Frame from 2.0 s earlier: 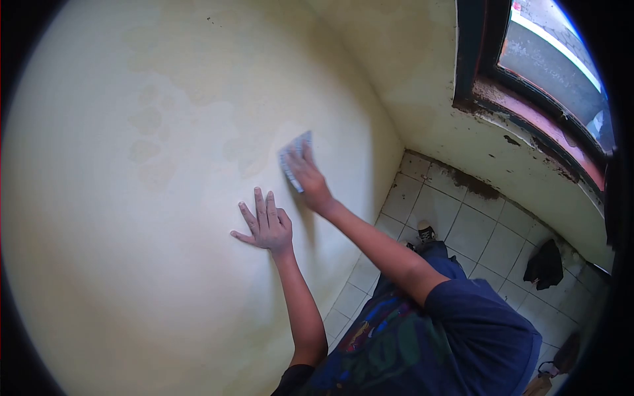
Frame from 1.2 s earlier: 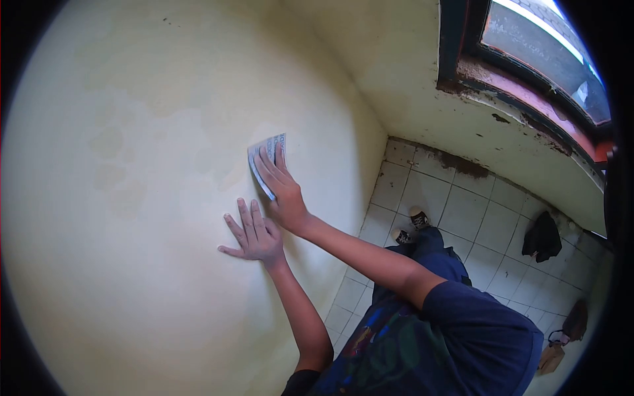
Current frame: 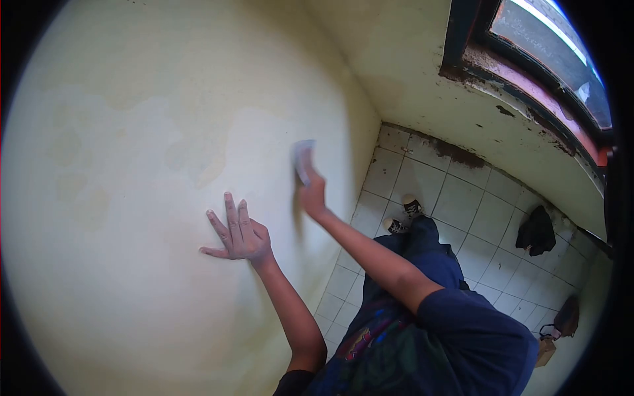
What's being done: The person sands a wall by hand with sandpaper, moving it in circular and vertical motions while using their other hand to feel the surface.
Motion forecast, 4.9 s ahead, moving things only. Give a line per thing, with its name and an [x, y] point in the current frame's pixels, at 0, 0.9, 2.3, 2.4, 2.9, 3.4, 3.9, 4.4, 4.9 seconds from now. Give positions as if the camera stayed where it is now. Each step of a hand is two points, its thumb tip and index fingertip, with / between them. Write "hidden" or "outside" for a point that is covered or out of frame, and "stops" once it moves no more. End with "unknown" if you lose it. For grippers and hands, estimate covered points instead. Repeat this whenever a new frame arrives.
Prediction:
sandpaper sheet: [303, 159] [312, 149] [331, 146] [323, 141] [304, 134] [325, 138] [252, 150] [321, 131] [331, 103]
left hand: [234, 214]/[244, 201] [260, 198]/[267, 182] [297, 173]/[307, 164] [298, 173]/[307, 162] [296, 173]/[303, 164] [303, 184]/[298, 169] [271, 236]/[253, 213] [279, 211]/[274, 188] [280, 202]/[279, 183]
right hand: [308, 182]/[304, 150] [323, 172]/[310, 143] [325, 161]/[325, 139] [324, 161]/[322, 135] [307, 150]/[307, 128] [325, 153]/[327, 131] [246, 176]/[240, 152] [322, 158]/[319, 127] [331, 126]/[327, 97]

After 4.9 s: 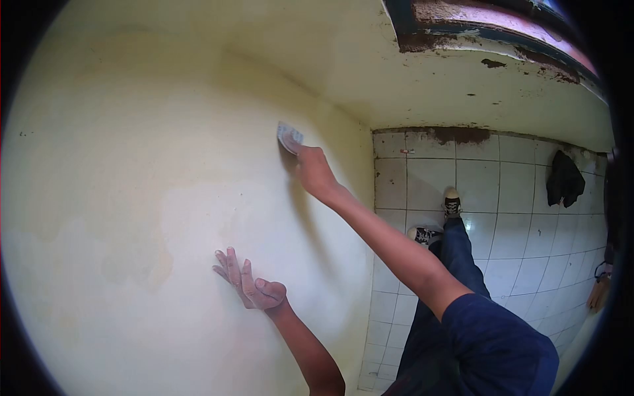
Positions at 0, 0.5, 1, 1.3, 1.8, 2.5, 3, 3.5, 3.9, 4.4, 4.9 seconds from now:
sandpaper sheet: [289, 138] [281, 145] [205, 149] [238, 123] [185, 115] [281, 156] [311, 172] [284, 155] [301, 147] [299, 155] [305, 186]
left hand: [252, 281]/[245, 260] [253, 274]/[249, 257] [254, 262]/[256, 245] [250, 235]/[255, 218] [251, 220]/[257, 206] [260, 210]/[261, 183] [283, 204]/[287, 179] [278, 203]/[274, 184] [271, 198]/[270, 181] [275, 196]/[278, 184] [277, 288]/[272, 271]
right hand: [300, 164]/[282, 132] [290, 174]/[278, 143] [231, 174]/[199, 148] [253, 158]/[233, 124] [210, 148]/[184, 119] [294, 162]/[287, 141] [312, 162]/[311, 153] [286, 165]/[281, 138] [309, 166]/[301, 139] [304, 171]/[298, 149] [310, 204]/[302, 181]

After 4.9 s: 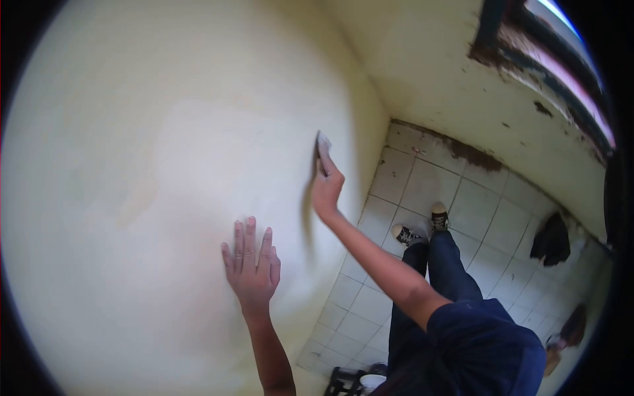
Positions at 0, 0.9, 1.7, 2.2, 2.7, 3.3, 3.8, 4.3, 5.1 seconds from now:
sandpaper sheet: [323, 148] [237, 251] [194, 299] [187, 256] [176, 263] [225, 245] [242, 278] [228, 284] [176, 309]
left hand: [265, 249]/[266, 229] [230, 342]/[205, 341] [167, 362]/[146, 354] [194, 336]/[180, 328] [185, 330]/[179, 322] [180, 340]/[174, 338] [184, 352]/[171, 353] [189, 368]/[174, 357] [185, 365]/[176, 353]
right hand: [322, 167]/[322, 140] [239, 267]/[230, 239] [216, 301]/[177, 302] [219, 266]/[168, 259] [203, 271]/[158, 262] [246, 261]/[215, 243] [258, 286]/[225, 278] [243, 295]/[213, 284] [205, 326]/[178, 317]

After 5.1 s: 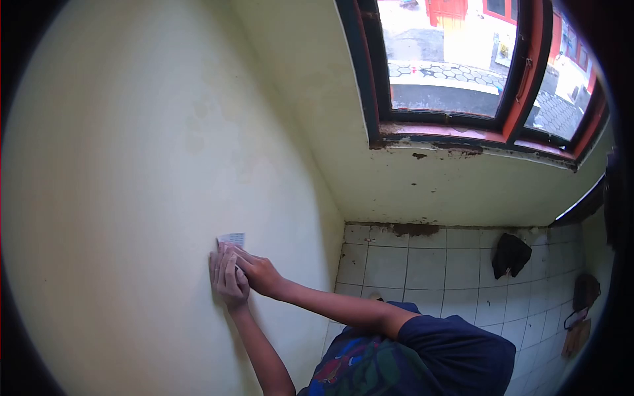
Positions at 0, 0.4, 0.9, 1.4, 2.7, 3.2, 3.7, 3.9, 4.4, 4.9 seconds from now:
sandpaper sheet: [232, 247] [235, 250] [242, 254] [221, 246] [282, 226] [284, 229] [272, 236] [291, 240] [299, 244] [308, 260]
left hand: [235, 267]/[233, 255] [237, 267]/[237, 256] [238, 268]/[236, 257] [235, 284]/[225, 264] [240, 270]/[229, 254] [248, 275]/[241, 259] [247, 280]/[245, 265] [249, 278]/[247, 265] [262, 279]/[260, 272] [271, 276]/[272, 272]
right hand: [243, 269]/[232, 250] [243, 276]/[231, 258] [255, 274]/[238, 257] [234, 264]/[217, 252] [287, 241]/[279, 223] [287, 249]/[279, 230] [280, 256]/[270, 231] [294, 253]/[289, 236] [301, 256]/[298, 240] [308, 274]/[304, 260]

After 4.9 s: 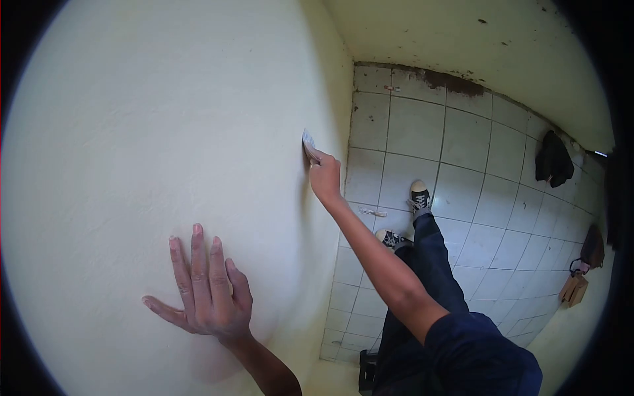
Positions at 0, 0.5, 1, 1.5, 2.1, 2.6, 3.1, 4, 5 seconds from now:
sandpaper sheet: [308, 143] [267, 169] [292, 146] [295, 146] [277, 150] [156, 164] [204, 271] [276, 242] [280, 201]
left hand: [215, 258]/[217, 240] [213, 261]/[218, 248] [210, 261]/[218, 249] [208, 269]/[218, 255] [217, 266]/[224, 252] [213, 298]/[218, 280] [205, 355]/[191, 344] [255, 340]/[239, 332] [263, 297]/[245, 281]
right hand: [312, 170]/[300, 143] [294, 193]/[266, 163] [307, 177]/[288, 144] [305, 178]/[286, 147] [302, 180]/[276, 151] [208, 199]/[144, 176] [237, 286]/[200, 284] [290, 260]/[269, 241] [295, 227]/[277, 204]

